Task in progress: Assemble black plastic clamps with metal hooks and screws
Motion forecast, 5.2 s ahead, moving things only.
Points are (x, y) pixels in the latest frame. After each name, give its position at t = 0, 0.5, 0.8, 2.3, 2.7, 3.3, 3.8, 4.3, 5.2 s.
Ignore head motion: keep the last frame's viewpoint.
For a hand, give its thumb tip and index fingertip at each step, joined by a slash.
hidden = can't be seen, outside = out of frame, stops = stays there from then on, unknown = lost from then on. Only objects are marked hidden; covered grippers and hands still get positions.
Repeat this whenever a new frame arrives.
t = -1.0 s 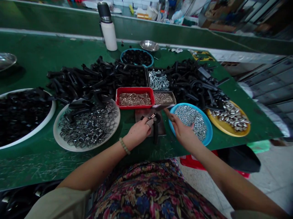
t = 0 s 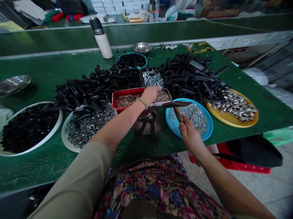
hammer with wooden handle: (179, 115) (173, 116) (173, 117) (195, 128) stops
black plastic clamp: (149, 121) (151, 122) (151, 122) (151, 122) (147, 123) (153, 124) (135, 121) (103, 134) (48, 157)
left hand: (157, 93)/(158, 93) (150, 119)/(149, 118) (150, 122)/(150, 120) (50, 125)/(49, 120) (75, 116)/(75, 115) (139, 122)/(139, 117) (136, 132)/(133, 121) unknown
right hand: (180, 123)/(179, 115) (175, 124)/(173, 116) (175, 126)/(172, 118) unknown

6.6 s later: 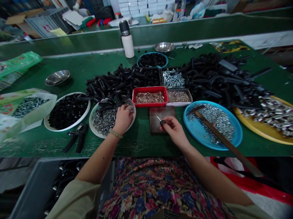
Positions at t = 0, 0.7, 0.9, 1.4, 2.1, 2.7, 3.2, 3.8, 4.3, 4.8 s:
silver screw: (159, 119) (194, 124) (234, 136) (233, 132) (211, 132) (192, 120) (176, 121) (173, 117) (175, 129) (177, 127)
small black plastic knob: (162, 123) (222, 134) (246, 138) (236, 140) (217, 140) (201, 127) (181, 126) (179, 122) (179, 133) (183, 133)
black plastic clamp lever: hidden hidden hidden hidden hidden hidden hidden (123, 95) (165, 125) (171, 126)
left hand: (136, 113)/(137, 111) (194, 129)/(192, 120) (213, 137)/(216, 130) (209, 136)/(207, 136) (211, 129)/(210, 125) (189, 116)/(191, 116) (159, 105)/(162, 99) (132, 92)/(124, 82) (178, 125)/(173, 117) (182, 133)/(176, 119)
right hand: (162, 123)/(163, 121) (201, 136)/(195, 129) (245, 141)/(244, 134) (239, 143)/(237, 136) (220, 143)/(215, 137) (200, 128)/(195, 122) (184, 127)/(181, 123) (180, 125)/(178, 120) (181, 135)/(176, 130) (185, 134)/(181, 125)

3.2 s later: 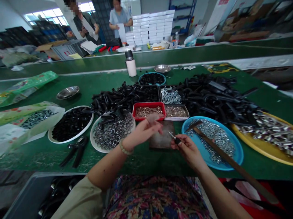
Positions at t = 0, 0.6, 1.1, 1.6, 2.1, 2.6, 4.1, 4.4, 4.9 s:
hammer with wooden handle: (220, 151) (220, 151) (220, 151) (220, 151) (220, 151) (220, 151) (220, 151) (199, 131) (180, 132)
silver screw: (172, 136) (169, 132) (171, 144) (172, 142) (166, 140) hidden hidden hidden hidden
small black plastic knob: (177, 141) (174, 138) (174, 149) (178, 149) (170, 143) hidden hidden hidden hidden
black plastic clamp lever: hidden (123, 111) (161, 140) (166, 141) (160, 138) (166, 138) (164, 135) stops
left hand: (154, 121)/(157, 115) (131, 108)/(125, 99) (173, 140)/(169, 132) (177, 148)/(172, 134) (169, 144)/(166, 129) (165, 141)/(170, 130) (165, 142)/(164, 129) (165, 141)/(164, 129) (165, 141)/(166, 130)
right hand: (179, 142)/(177, 138) (176, 140)/(174, 136) (177, 151)/(171, 145) (180, 150)/(176, 141) (169, 144)/(168, 136) (155, 113)/(156, 112) (172, 132)/(172, 129) (201, 135)/(203, 131) (181, 135)/(178, 129)

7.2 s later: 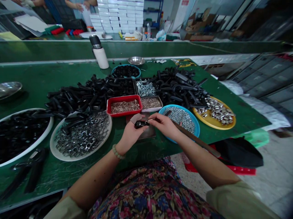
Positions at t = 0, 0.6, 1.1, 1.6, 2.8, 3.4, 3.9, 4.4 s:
hammer with wooden handle: (189, 134) (189, 134) (189, 134) (189, 134) (189, 134) (189, 134) (180, 129) (166, 121)
black plastic clamp lever: (140, 124) (142, 127) (142, 137) (136, 145) (133, 128) (133, 128) (139, 129) (141, 128)
black hooked clamp handle: hidden hidden (157, 132) (165, 143) (137, 120) (137, 120) (142, 120) (141, 119)
shiny metal hook piece: (148, 121) (142, 115) (144, 120) (145, 125) (145, 125) (146, 125) (146, 124) (146, 122)
left hand: (149, 124)/(145, 114) (147, 119)/(144, 119) (146, 123)/(146, 122) (148, 128)/(146, 129) (126, 101)/(129, 101) (135, 113)/(136, 108) (138, 121)/(142, 113) (138, 130)/(141, 123)
right hand: (150, 120)/(148, 120) (174, 96)/(173, 94) (156, 114)/(154, 122) (146, 120)/(152, 128) (139, 101)/(134, 100) (148, 120)/(149, 122) (160, 121)/(160, 115) (165, 122)/(162, 119)

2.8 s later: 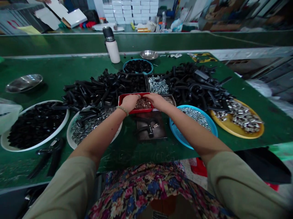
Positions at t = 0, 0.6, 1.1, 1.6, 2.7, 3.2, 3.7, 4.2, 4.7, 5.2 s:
hammer with wooden handle: (205, 138) (205, 138) (197, 137) (181, 126) (199, 134) (199, 134) (199, 134) (199, 134) (199, 134) (190, 127)
black plastic clamp lever: (144, 129) (144, 129) (149, 131) (150, 129) (152, 130) (146, 128) (146, 128) (146, 128) (150, 131) (152, 129)
black hooked clamp handle: (147, 120) (147, 120) (152, 122) (151, 120) (153, 122) (155, 132) (155, 132) (155, 132) (158, 134) (158, 134)
left hand: (137, 100)/(139, 100) (146, 114)/(147, 108) (148, 122)/(153, 114) (148, 131)/(151, 124) (148, 130)/(153, 124) (154, 116)/(151, 116) (164, 99)/(163, 102) (149, 114)/(150, 115) (151, 125)/(152, 125) (153, 128)/(154, 126)
right hand: (150, 101)/(145, 100) (159, 122)/(159, 123) (172, 124)/(172, 117) (178, 126)/(174, 122) (160, 125)/(157, 121) (164, 103)/(164, 102) (168, 102)/(168, 102) (157, 117)/(156, 118) (158, 122)/(157, 121) (174, 124)/(171, 119)

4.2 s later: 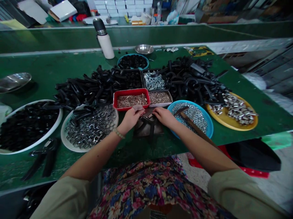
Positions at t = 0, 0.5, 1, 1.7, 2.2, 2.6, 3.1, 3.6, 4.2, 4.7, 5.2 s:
hammer with wooden handle: (192, 125) (192, 125) (186, 121) (173, 115) (170, 117) (177, 119) (182, 119) (177, 122) (173, 124) (178, 124) (183, 123)
black plastic clamp lever: (142, 124) (147, 127) (149, 125) (146, 122) (146, 125) (144, 128) (144, 128) (150, 125) (146, 124) (143, 129) (143, 129)
left hand: (145, 110)/(146, 111) (147, 121)/(149, 121) (149, 124)/(150, 122) (148, 129)/(151, 124) (145, 118)/(145, 111) (158, 96)/(158, 99) (157, 108)/(157, 109) (152, 124)/(152, 122) (147, 135)/(148, 123) (126, 133)/(130, 125) (57, 116)/(57, 117)
right hand: (153, 113)/(152, 114) (155, 117)/(153, 117) (170, 119)/(167, 114) (169, 123)/(166, 113) (167, 125)/(163, 115) (176, 126)/(174, 119) (180, 125)/(179, 118) (176, 128)/(174, 120) (170, 131)/(167, 119) unknown

